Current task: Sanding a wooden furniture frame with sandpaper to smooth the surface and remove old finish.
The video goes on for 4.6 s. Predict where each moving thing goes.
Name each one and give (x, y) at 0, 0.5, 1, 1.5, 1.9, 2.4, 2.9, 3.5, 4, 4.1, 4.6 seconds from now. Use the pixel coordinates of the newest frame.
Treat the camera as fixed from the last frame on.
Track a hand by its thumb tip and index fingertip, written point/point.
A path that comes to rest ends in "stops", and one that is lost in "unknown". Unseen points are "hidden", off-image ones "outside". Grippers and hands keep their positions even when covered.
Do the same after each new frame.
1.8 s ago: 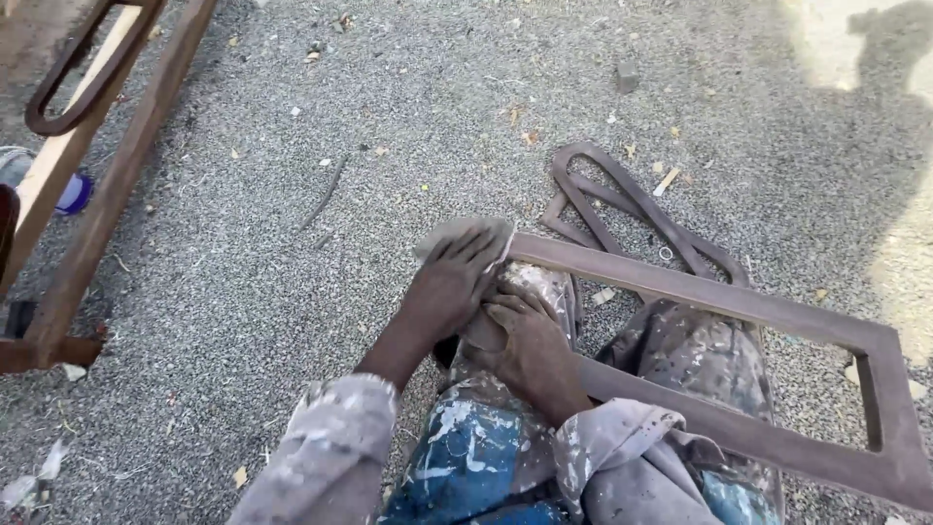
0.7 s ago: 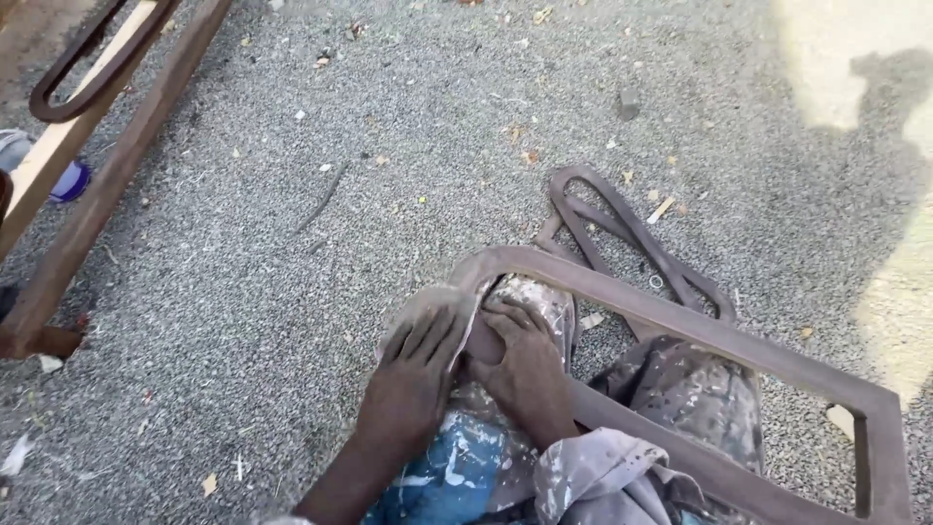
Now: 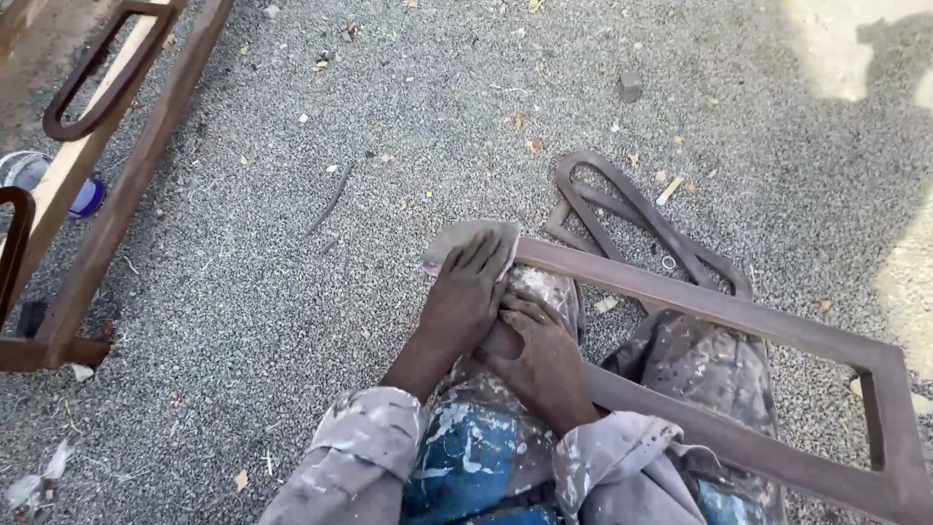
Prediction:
long brown wooden frame with one rounded end: (692, 300) (684, 298) (687, 311) (684, 317) (681, 305) (684, 356) (669, 320) (655, 299) (667, 304) (667, 308) (651, 299)
gray folded sandpaper sheet: (474, 248) (458, 288) (433, 284) (429, 307) (438, 310) (501, 322) (419, 324) (388, 329) (427, 288) (418, 334) (417, 293)
left hand: (504, 286)/(504, 245) (487, 343)/(493, 298) (470, 341)/(476, 296) (465, 361)/(461, 308) (460, 361)/(461, 312) (551, 397)/(551, 334) (460, 364)/(475, 333) (350, 331)/(379, 330) (433, 294)/(439, 283) (427, 323)/(437, 320) (424, 299)/(424, 284)
right hand: (473, 355)/(502, 313) (501, 367)/(520, 327) (576, 418)/(592, 372) (523, 393)/(555, 355) (605, 439)/(635, 398) (619, 420)/(638, 398) (599, 452)/(629, 396) (434, 309)/(441, 297) (460, 278)/(469, 297) (464, 276)/(474, 317) (435, 295)/(435, 270)

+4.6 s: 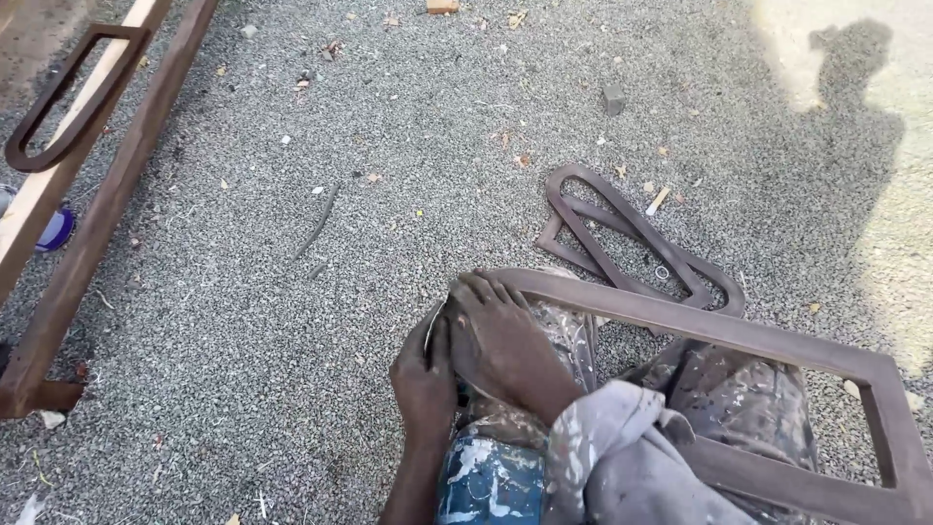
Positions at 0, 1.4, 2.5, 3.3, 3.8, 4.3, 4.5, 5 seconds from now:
long brown wooden frame with one rounded end: (685, 319) (700, 357) (641, 348) (633, 352) (655, 358) (672, 354) (687, 365) (655, 297)
gray folded sandpaper sheet: (436, 324) (445, 335) (496, 323) (460, 323) (494, 315) (681, 355) (649, 343) (755, 397)
left hand: (445, 330)/(442, 313) (480, 351)/(481, 305) (556, 351)/(547, 307) (513, 336)/(507, 296) (535, 347)/(539, 303) (730, 407)/(729, 352) (683, 383)/(702, 325) (743, 443)/(766, 385)
right hand: (459, 327)/(454, 299) (563, 344)/(564, 313) (792, 424)/(807, 381) (626, 375)/(632, 335) (757, 430)/(770, 382) outside/(923, 511) outside (848, 381)/(773, 351)

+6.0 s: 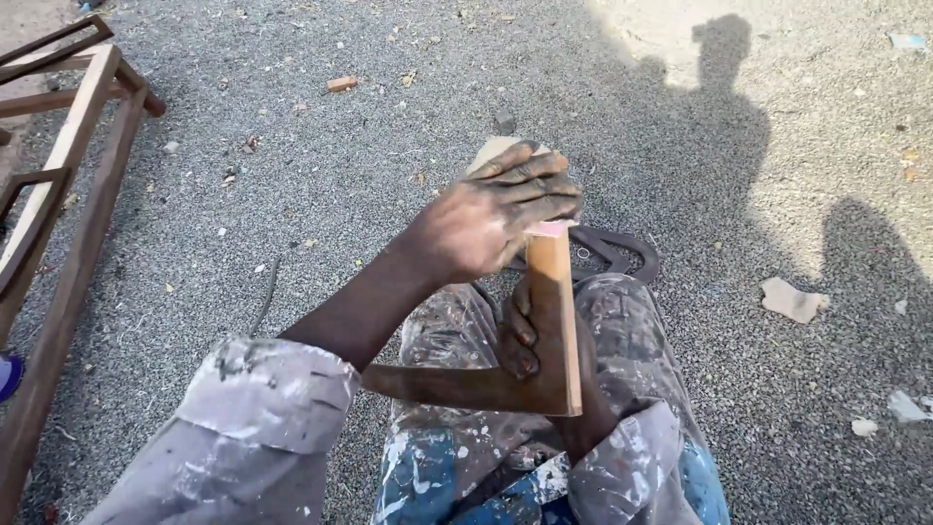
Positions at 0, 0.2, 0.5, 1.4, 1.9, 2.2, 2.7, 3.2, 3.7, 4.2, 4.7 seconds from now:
long brown wooden frame with one rounded end: (488, 284) (458, 263) (494, 267) (539, 252) (530, 254) (530, 267) (492, 290) (513, 262) (524, 256) (503, 250) (479, 248)
gray folded sandpaper sheet: (522, 187) (535, 354) (517, 385) (361, 311) (400, 330) (327, 337) (213, 326) (312, 267) (305, 252) (623, 273) (523, 253)
left hand: (542, 238)/(571, 213) (559, 417)/(597, 393) (516, 419)/(528, 371) (398, 317)/(401, 291) (424, 353)/(432, 324) (316, 321)/(320, 334) (214, 345)/(222, 322) (370, 282)/(355, 233) (360, 247)/(359, 215) (671, 296)/(677, 250) (553, 274)/(579, 234)
right hand: (614, 280)/(577, 288) (628, 281)/(593, 291) (667, 306)/(654, 318) (458, 342)/(482, 326) (445, 346)/(472, 315) (516, 375)/(537, 345) (526, 327)/(563, 283) (532, 302)/(569, 258) (668, 296)/(721, 286) (787, 276)/(786, 261) (766, 253)/(719, 252)

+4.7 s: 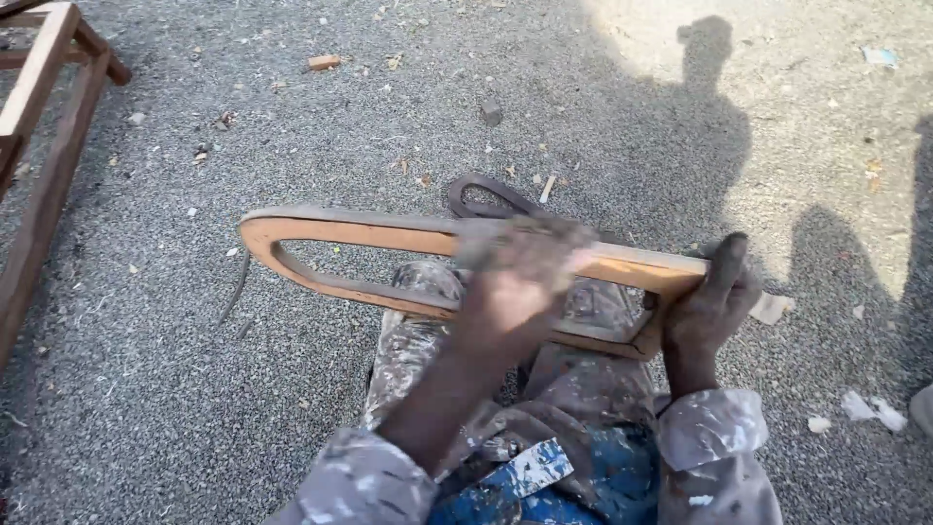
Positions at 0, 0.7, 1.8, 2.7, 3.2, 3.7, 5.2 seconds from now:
long brown wooden frame with one rounded end: (474, 241) (531, 294) (510, 250) (484, 244) (520, 251) (511, 246) (488, 229)
gray folded sandpaper sheet: (522, 246) (317, 336) (336, 267) (284, 219) (294, 246) (315, 232) (339, 286)
left hand: (551, 268)/(578, 230) (296, 329)/(320, 334) (344, 272)/(334, 260) (310, 248)/(296, 214) (294, 255)/(306, 248) (350, 249)/(317, 216) (301, 290)/(322, 290)
right hand: (753, 257)/(706, 254) (524, 372)/(537, 313) (513, 282)/(520, 239) (422, 258)/(432, 243) (406, 261)/(431, 259) (402, 253)/(429, 229) (351, 237)/(369, 214)

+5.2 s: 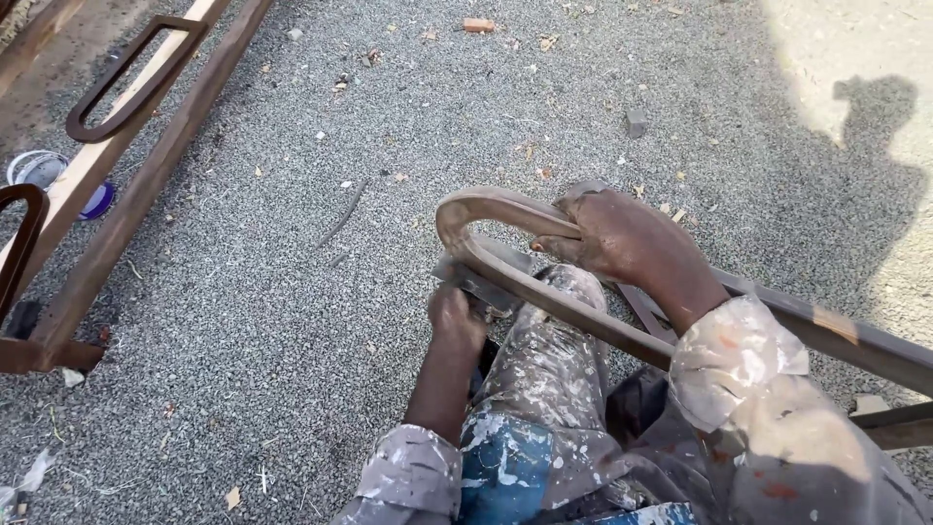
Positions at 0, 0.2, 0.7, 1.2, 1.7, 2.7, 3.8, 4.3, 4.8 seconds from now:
long brown wooden frame with one rounded end: (707, 289) (700, 279) (707, 282) (702, 288) (720, 294) (780, 235) (629, 296) (639, 286) (662, 257)
gray folded sandpaper sheet: (481, 274) (495, 276) (483, 272) (513, 189) (471, 196) (561, 240) (750, 401) (717, 402) (532, 334)
left hand: (446, 266)/(461, 271) (447, 279)/(462, 273) (447, 268)/(472, 277) (508, 238)/(520, 201) (478, 230)/(475, 206) (536, 288)/(544, 271) (776, 449)/(804, 427) (692, 420)/(713, 382) (522, 364)/(529, 364)
right hand: (546, 243)/(561, 221) (544, 236)/(558, 214) (540, 246)/(558, 217) (534, 244)/(561, 231) (634, 292)/(681, 272) outside outside/(906, 419) outside/(902, 416) (673, 256)/(699, 268)

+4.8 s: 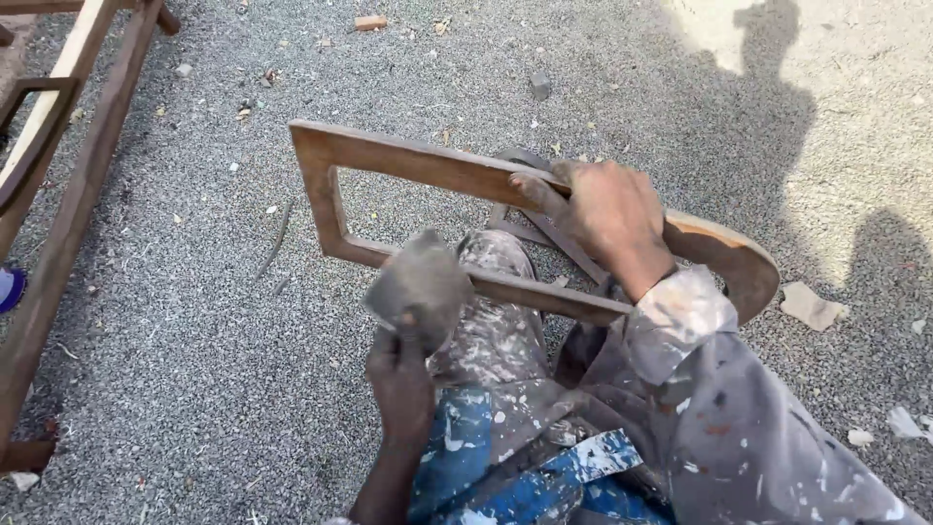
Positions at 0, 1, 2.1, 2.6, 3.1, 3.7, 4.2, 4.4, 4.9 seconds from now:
long brown wooden frame with one rounded end: (518, 184) (578, 289) (543, 273) (546, 266) (544, 253) (557, 254) (548, 253) (552, 237) (565, 249)
gray folded sandpaper sheet: (420, 287) (408, 248) (433, 241) (428, 237) (679, 277) (685, 376) (724, 380) (648, 363) (726, 362)
left hand: (414, 317)/(427, 317) (436, 286)/(443, 248) (488, 271)/(481, 247) (477, 263)/(476, 239) (722, 346)/(732, 307) (675, 435)/(702, 393) (714, 446)/(736, 402) (668, 430)/(689, 388) (733, 411)/(751, 388)
right hand: (521, 180)/(558, 186) (598, 322)/(624, 278) (695, 345)/(713, 310) (705, 347)/(734, 313) (830, 340)/(727, 325) (849, 364)/(755, 341) (809, 338)/(737, 327) (830, 335)/(736, 311) (848, 344)/(750, 312)

